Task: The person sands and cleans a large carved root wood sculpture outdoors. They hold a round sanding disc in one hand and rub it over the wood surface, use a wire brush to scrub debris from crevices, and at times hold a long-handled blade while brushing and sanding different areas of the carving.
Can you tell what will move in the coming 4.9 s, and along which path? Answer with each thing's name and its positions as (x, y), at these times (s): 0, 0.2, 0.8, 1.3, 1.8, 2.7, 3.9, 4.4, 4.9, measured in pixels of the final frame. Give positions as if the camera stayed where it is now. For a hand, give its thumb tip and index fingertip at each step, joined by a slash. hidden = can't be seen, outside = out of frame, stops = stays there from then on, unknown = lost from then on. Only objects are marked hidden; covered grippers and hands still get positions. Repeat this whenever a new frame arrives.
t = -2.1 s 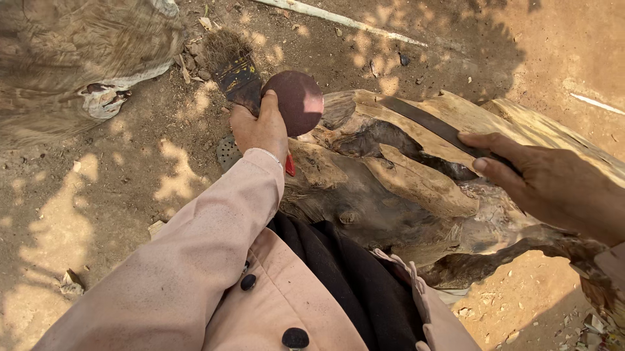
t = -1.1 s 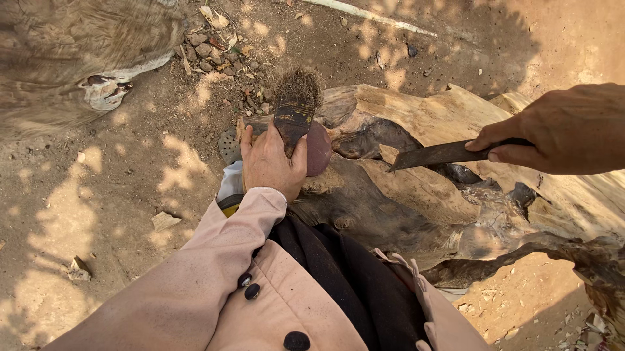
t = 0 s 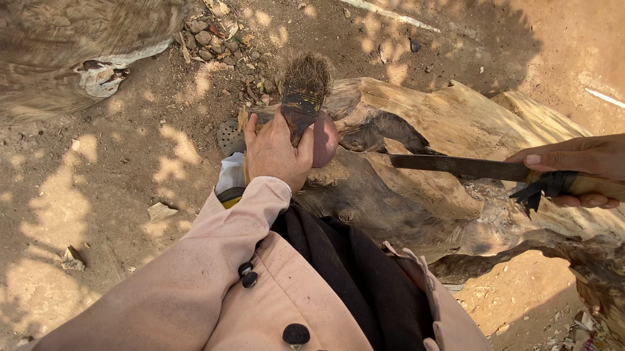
worn brush with red-tipped handle: (301, 107) (303, 106) (303, 110) (304, 111) (304, 106) (302, 112) (303, 107) (309, 112) (314, 114)
blade with long wooden handle: (552, 181) (550, 169) (546, 168) (499, 252) (532, 212) (501, 199) (480, 209) (471, 231) (469, 234)
right hand: (508, 179)/(496, 183) (510, 165)/(497, 171) (507, 164)/(497, 171) (495, 244)/(485, 221) (505, 202)/(490, 202) (481, 184)/(468, 186) (465, 205)/(462, 199) (458, 225)/(456, 216) (456, 229)/(457, 222)

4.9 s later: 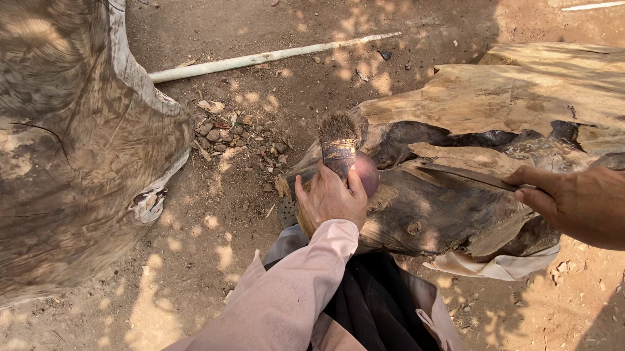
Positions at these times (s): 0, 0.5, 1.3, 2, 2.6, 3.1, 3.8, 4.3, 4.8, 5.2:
worn brush with red-tipped handle: (339, 156) (342, 155) (334, 158) (322, 158) (315, 161) (316, 157) (318, 161) stops
round maroon sanding disc: (359, 175) (360, 176) (355, 176) (346, 177) (339, 179) (342, 176) (343, 178) stops
blade with long wooden handle: (535, 195) (539, 199) (532, 203) (534, 176) (518, 191) (560, 169) (555, 173) (540, 174) (529, 158) (542, 155)
left hand: (351, 172)/(323, 165) (354, 173)/(326, 165) (349, 173)/(323, 169) (336, 171)/(319, 164) (331, 171)/(316, 164) (332, 169)/(316, 163) (334, 173)/(316, 166) (335, 171)/(318, 162) (335, 175)/(317, 166) (337, 178)/(313, 165)
right hand: (520, 196)/(516, 189) (522, 200)/(518, 191) (517, 207)/(507, 194) (519, 182)/(504, 180) (512, 183)/(495, 173) (542, 165)/(521, 163) (536, 169)/(522, 166) (529, 173)/(510, 169) (520, 161)/(505, 155) (527, 155)/(506, 151)

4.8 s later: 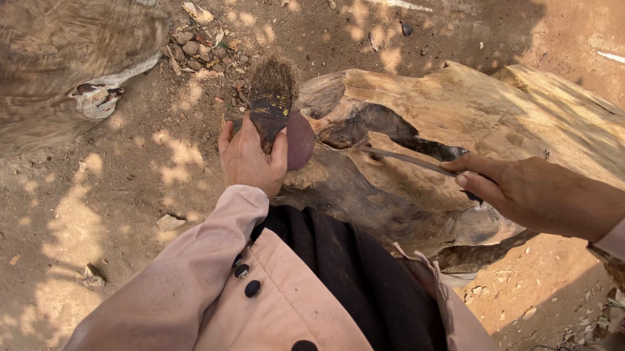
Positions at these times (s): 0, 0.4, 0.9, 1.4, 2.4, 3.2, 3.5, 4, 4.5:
worn brush with red-tipped handle: (270, 111) (271, 114) (272, 114) (273, 110) (273, 113) (224, 101) (231, 98) stops
round maroon sanding disc: (290, 140) (292, 142) (292, 141) (293, 140) (293, 142) (261, 123) (266, 122) stops
blade with long wooden handle: (481, 185) (495, 186) (463, 192) (521, 157) (519, 178) (494, 200) (445, 180) (466, 186) (445, 200)
left hand: (280, 133)/(266, 117) (281, 137)/(261, 113) (282, 134)/(264, 111) (283, 131)/(265, 110) (283, 134)/(260, 112) (246, 114)/(236, 109) (252, 113)/(239, 107) stops
right hand: (471, 185)/(463, 174) (480, 181)/(466, 170) (452, 172)/(450, 187) (491, 156)/(482, 163) (506, 185)/(490, 178) (474, 204)/(463, 183) (433, 188)/(421, 162) (435, 195)/(421, 168) (433, 210)/(420, 179)

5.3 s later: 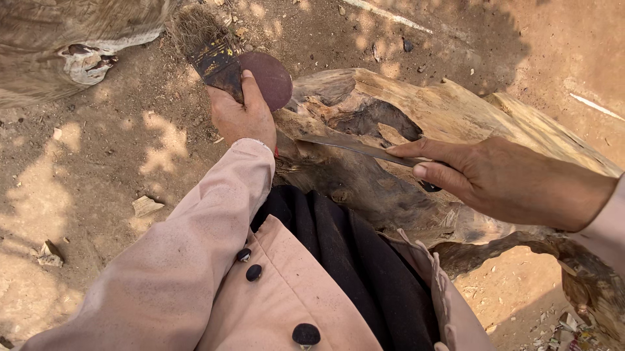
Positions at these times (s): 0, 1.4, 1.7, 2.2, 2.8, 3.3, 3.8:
worn brush with red-tipped handle: (217, 64) (216, 57) (338, 60) (347, 82) (358, 72) (346, 73) (313, 67)
round maroon sanding disc: (262, 82) (262, 81) (379, 95) (382, 117) (392, 110) (378, 111) (351, 103)
blade with long wooden handle: (439, 173) (420, 166) (426, 133) (381, 149) (525, 196) (475, 202) (478, 198)
left hand: (244, 74)/(231, 67) (246, 66)/(240, 61) (356, 75)/(354, 81) (370, 96)/(364, 102) (382, 91)/(367, 97) (369, 92)/(359, 94) (338, 87)/(328, 91)
right hand: (425, 175)/(410, 158) (417, 147)/(406, 139) (422, 131)/(425, 103) (386, 191)/(397, 155) (467, 239)/(497, 240) (436, 236)/(464, 239) (454, 224)/(477, 228)

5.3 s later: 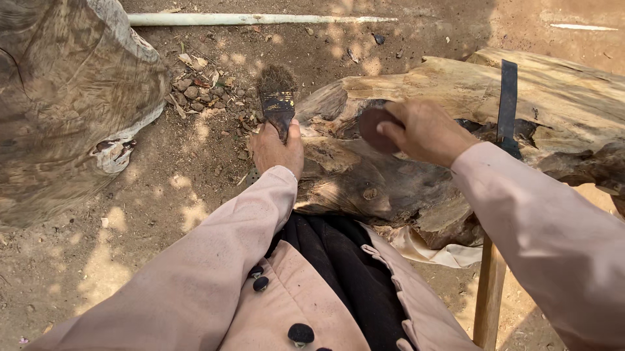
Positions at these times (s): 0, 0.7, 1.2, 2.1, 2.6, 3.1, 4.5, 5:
worn brush with red-tipped handle: (278, 107) (284, 112) (295, 124) (296, 130) (298, 129) (298, 126) (289, 123) (285, 123)
round maroon sanding disc: (382, 129) (352, 127) (359, 120) (375, 151) (376, 158) (391, 163) (398, 182) (436, 140)
left hand: (294, 123)/(285, 128) (300, 126)/(294, 135) (308, 142)/(299, 134) (309, 147)/(296, 137) (311, 147)/(300, 140) (310, 146)/(300, 141) (303, 140)/(293, 133) (301, 140)/(289, 136)
right hand: (372, 128)/(378, 128) (357, 122)/(362, 121) (358, 117)/(366, 113) (378, 145)/(388, 147) (390, 160)/(397, 165) (400, 165)/(404, 176) (409, 191)/(416, 192) (423, 152)/(425, 148)

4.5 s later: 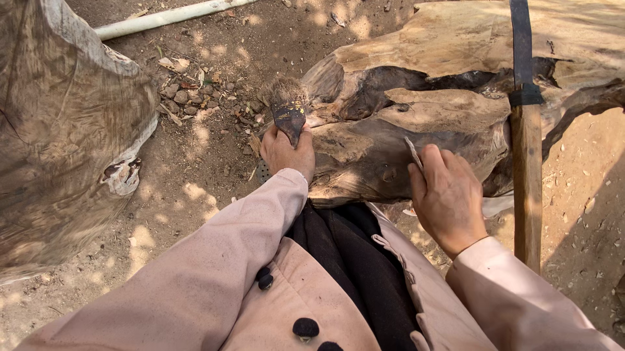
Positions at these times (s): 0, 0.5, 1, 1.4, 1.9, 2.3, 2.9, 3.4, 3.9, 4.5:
worn brush with red-tipped handle: (289, 115) (285, 116) (284, 117) (282, 118) (281, 118) (281, 118) (282, 118) (282, 118) (264, 117) (247, 119)
round maroon sanding disc: (415, 156) (449, 104) (405, 95) (419, 83) (390, 114) (373, 119) (354, 102) (360, 111) (334, 113) (363, 122)
left hand: (308, 131)/(296, 124) (305, 131)/(292, 128) (302, 131)/(290, 129) (300, 130)/(287, 130) (301, 130)/(288, 130) (301, 130)/(288, 129) (301, 131)/(289, 129) (301, 131)/(288, 129) (286, 118)/(281, 124) (268, 123)/(267, 125)
right hand: (429, 163)/(436, 163) (437, 120)/(438, 114) (409, 86)/(417, 81) (402, 86)/(403, 83) (381, 108)/(392, 107) (354, 118)/(367, 114) (351, 105)/(358, 100) (357, 102)/(359, 98) (347, 106)/(355, 102) (371, 116)/(379, 111)

